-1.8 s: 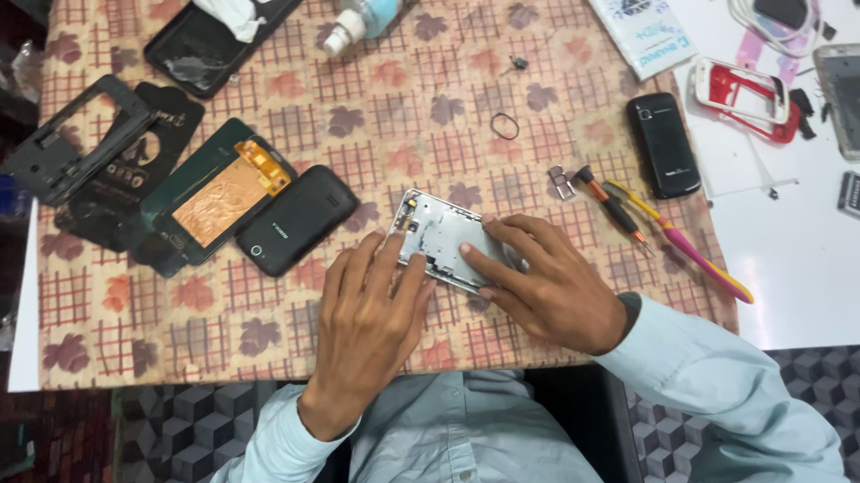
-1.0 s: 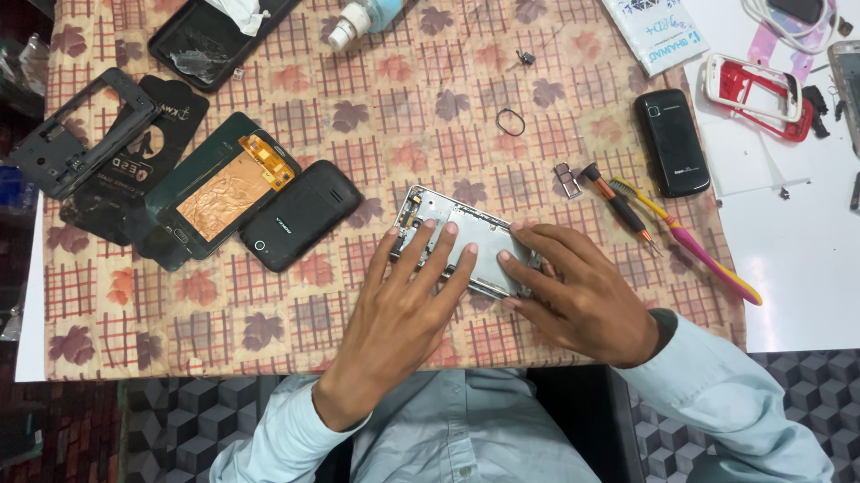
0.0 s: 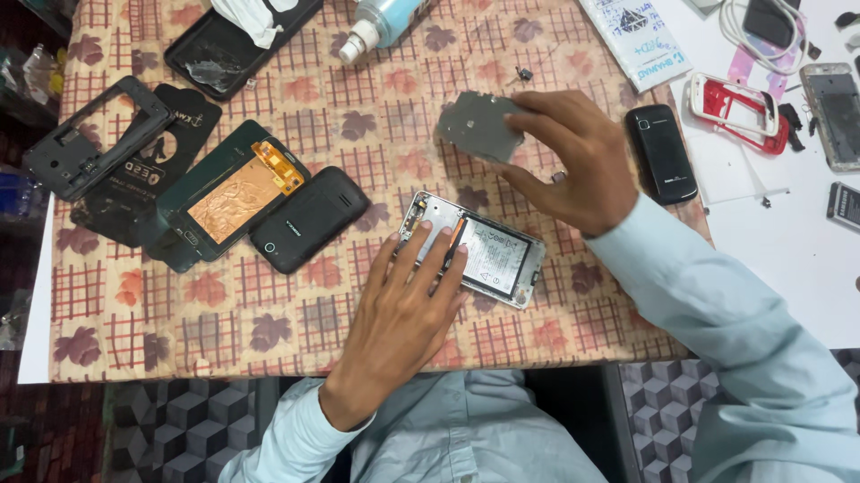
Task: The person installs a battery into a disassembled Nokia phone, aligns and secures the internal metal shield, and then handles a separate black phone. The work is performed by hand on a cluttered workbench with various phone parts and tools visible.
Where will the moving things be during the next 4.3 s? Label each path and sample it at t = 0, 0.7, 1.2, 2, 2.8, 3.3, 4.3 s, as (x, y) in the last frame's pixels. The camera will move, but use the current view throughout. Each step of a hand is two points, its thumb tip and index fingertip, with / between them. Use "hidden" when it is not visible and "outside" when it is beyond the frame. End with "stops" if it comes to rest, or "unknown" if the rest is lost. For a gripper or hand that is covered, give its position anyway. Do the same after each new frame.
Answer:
silver metal shield plate: (484, 127) (460, 122) (474, 129) stops
disassembled silver Nokia phone: (472, 248) (468, 247) (466, 244) (456, 200) (403, 120) (420, 108) (420, 108)
glossy black keypad phone: (661, 153) (661, 153) (661, 153) (661, 153) (661, 153) (661, 153) (583, 200)
left hand: (459, 299)/(459, 250) (456, 298)/(456, 249) (455, 295)/(447, 252) (453, 296)/(442, 262) (452, 299)/(443, 269) (451, 300)/(441, 271) (458, 303)/(459, 262)
right hand: (503, 168)/(510, 122) (485, 165)/(490, 132) (484, 303)/(479, 220) (479, 245)/(472, 184) (417, 164)/(425, 105) (506, 166)/(516, 106) (572, 233)/(569, 174)

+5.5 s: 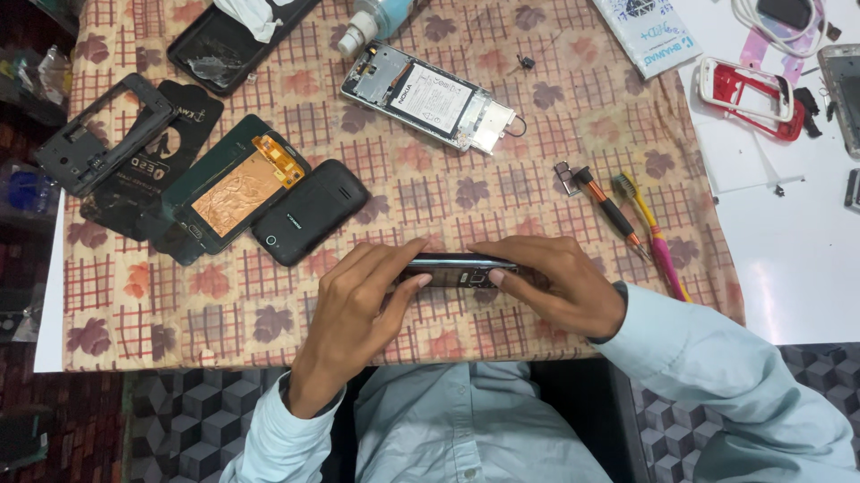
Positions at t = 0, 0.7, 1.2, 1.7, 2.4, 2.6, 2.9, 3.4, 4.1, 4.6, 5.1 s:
glossy black keypad phone: (457, 270) (462, 266) (462, 266) (464, 264) (468, 276) (461, 279) (459, 281) (456, 282) (455, 297) (462, 291) (466, 279)
left hand: (420, 279)/(422, 235) (424, 277)/(423, 238) (424, 277)/(421, 236) (423, 276)/(419, 243) (413, 295)/(431, 261) (412, 299)/(430, 265) (431, 314)/(431, 265) (435, 314)/(432, 258) (455, 331)/(444, 269) (455, 328)/(443, 265) (466, 313)/(442, 260)
right hand: (498, 276)/(476, 247) (504, 272)/(485, 247) (519, 277)/(502, 241) (514, 285)/(499, 241) (498, 294)/(482, 262) (486, 325)/(467, 273) (488, 319)/(464, 279) (490, 314)/(471, 265) (479, 326)/(462, 280) (602, 248)/(611, 222) (534, 309)/(529, 262)

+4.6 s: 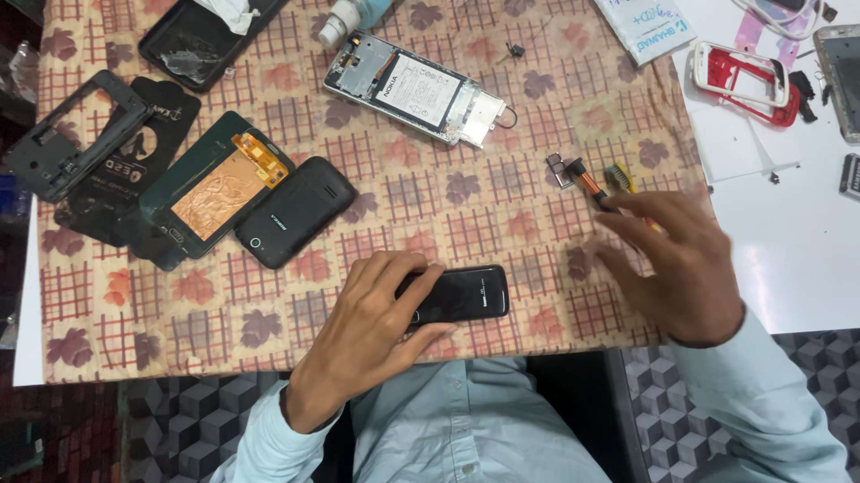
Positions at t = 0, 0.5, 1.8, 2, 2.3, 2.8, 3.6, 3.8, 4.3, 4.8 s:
glossy black keypad phone: (451, 295) (454, 283) (437, 281) (435, 276) (439, 275) (433, 305) (439, 328) (445, 341) stops
left hand: (446, 331)/(433, 268) (457, 316)/(431, 263) (448, 319)/(415, 239) (448, 313)/(413, 236) (428, 283)/(389, 217) (445, 301)/(380, 260) (432, 301)/(396, 291) (428, 312)/(411, 309) (417, 331)/(400, 318) (424, 313)/(403, 305)
right hand: (593, 247)/(601, 221) (526, 311)/(519, 263) (441, 342)/(452, 268) (442, 343)/(451, 268) (466, 319)/(449, 265) (457, 328)/(445, 298) (455, 334)/(457, 307) (454, 339)/(453, 315) (457, 340)/(446, 323) (452, 357)/(453, 313)

